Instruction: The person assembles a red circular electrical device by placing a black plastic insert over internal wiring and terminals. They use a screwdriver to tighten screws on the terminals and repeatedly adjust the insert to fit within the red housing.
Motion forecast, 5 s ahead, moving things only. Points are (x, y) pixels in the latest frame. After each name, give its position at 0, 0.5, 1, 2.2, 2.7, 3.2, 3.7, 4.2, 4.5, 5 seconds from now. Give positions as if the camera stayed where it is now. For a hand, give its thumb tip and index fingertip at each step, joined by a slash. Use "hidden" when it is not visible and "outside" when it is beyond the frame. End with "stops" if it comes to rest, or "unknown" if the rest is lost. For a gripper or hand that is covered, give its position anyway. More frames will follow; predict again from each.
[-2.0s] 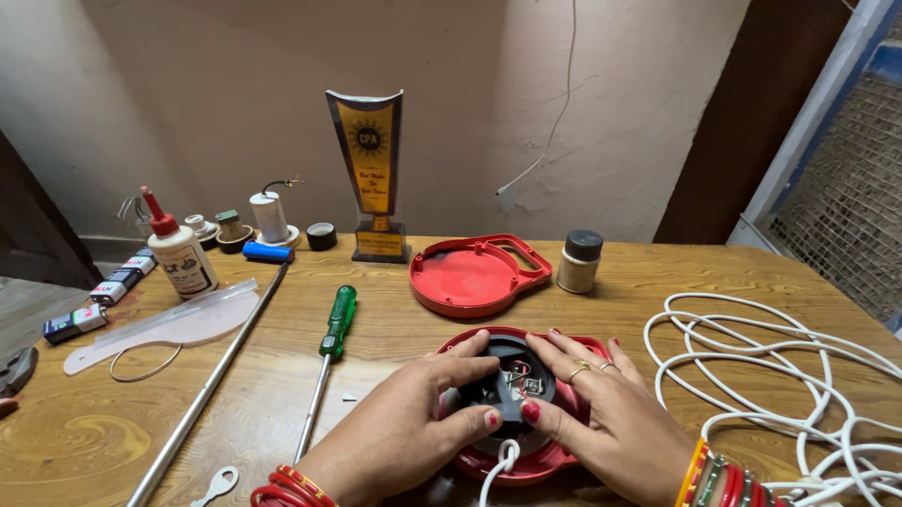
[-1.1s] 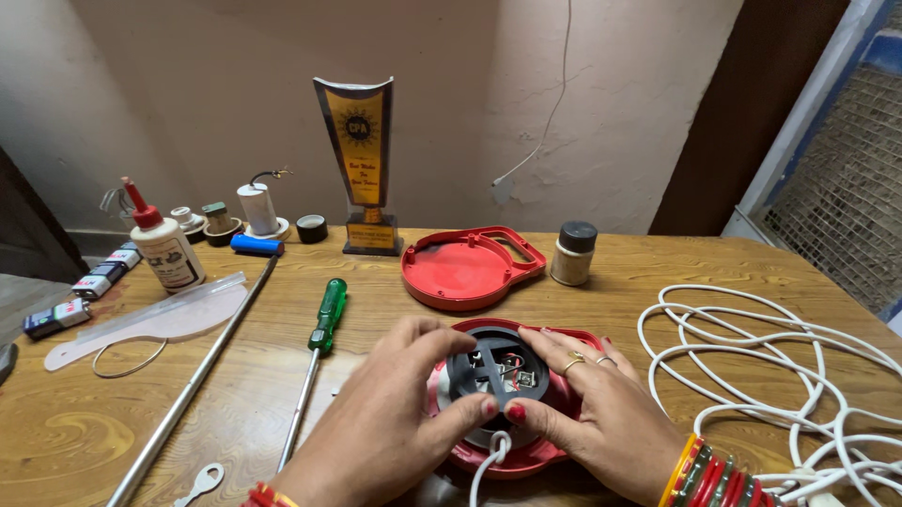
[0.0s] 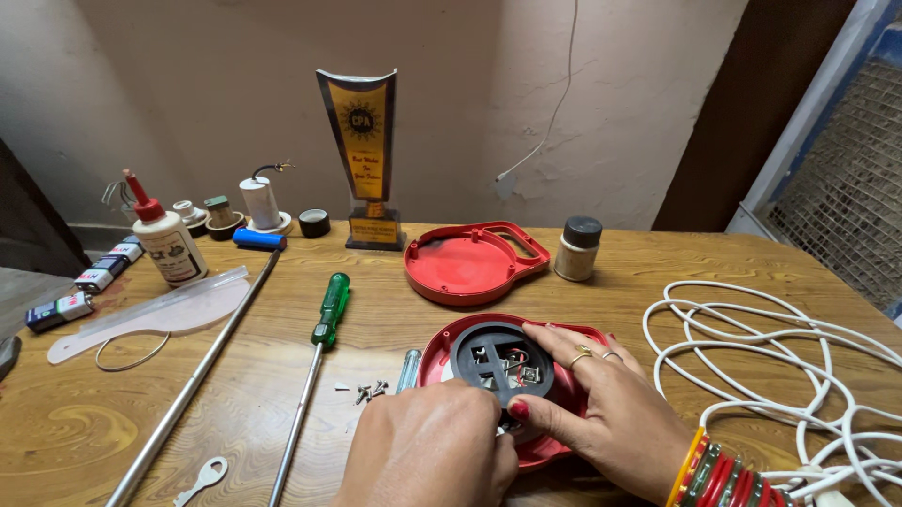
left hand: (493, 440)/(470, 439) (498, 441)/(474, 440) (506, 444)/(468, 444) (459, 361)/(452, 337) (465, 364)/(460, 336) (471, 377)/(453, 339) (461, 367)/(451, 330) (455, 354)/(443, 330) (450, 359)/(444, 336) (455, 364)/(451, 341)
right hand: (523, 408)/(524, 321) (521, 408)/(522, 321) (520, 411)/(524, 324) (522, 411)/(522, 328) (528, 402)/(524, 328) (531, 403)/(521, 327) (526, 397)/(521, 325) (519, 383)/(516, 321) (518, 396)/(513, 325) (529, 408)/(515, 324)

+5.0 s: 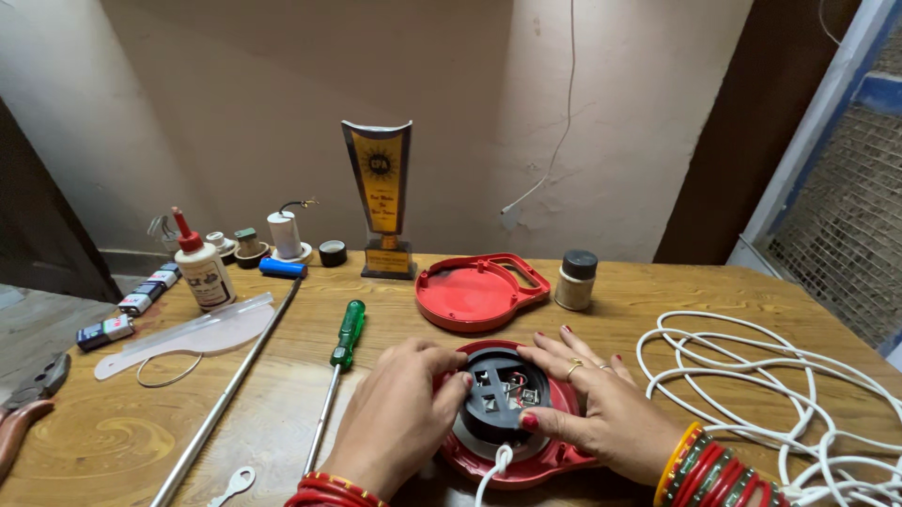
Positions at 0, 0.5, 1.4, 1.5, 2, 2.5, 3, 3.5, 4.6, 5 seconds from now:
small clear-handled tester screwdriver: hidden (412, 411) (456, 336) (463, 338) (488, 358) (480, 353) (487, 358) (505, 370) (487, 368) (469, 359)
left hand: (464, 379)/(461, 361) (406, 429)/(388, 417) (474, 342)/(463, 327) (482, 351)/(470, 336) (505, 366)/(493, 350) (496, 364)/(480, 342) (503, 365)/(486, 343) (517, 384)/(505, 350) (502, 382)/(493, 357) (486, 371)/(473, 342)

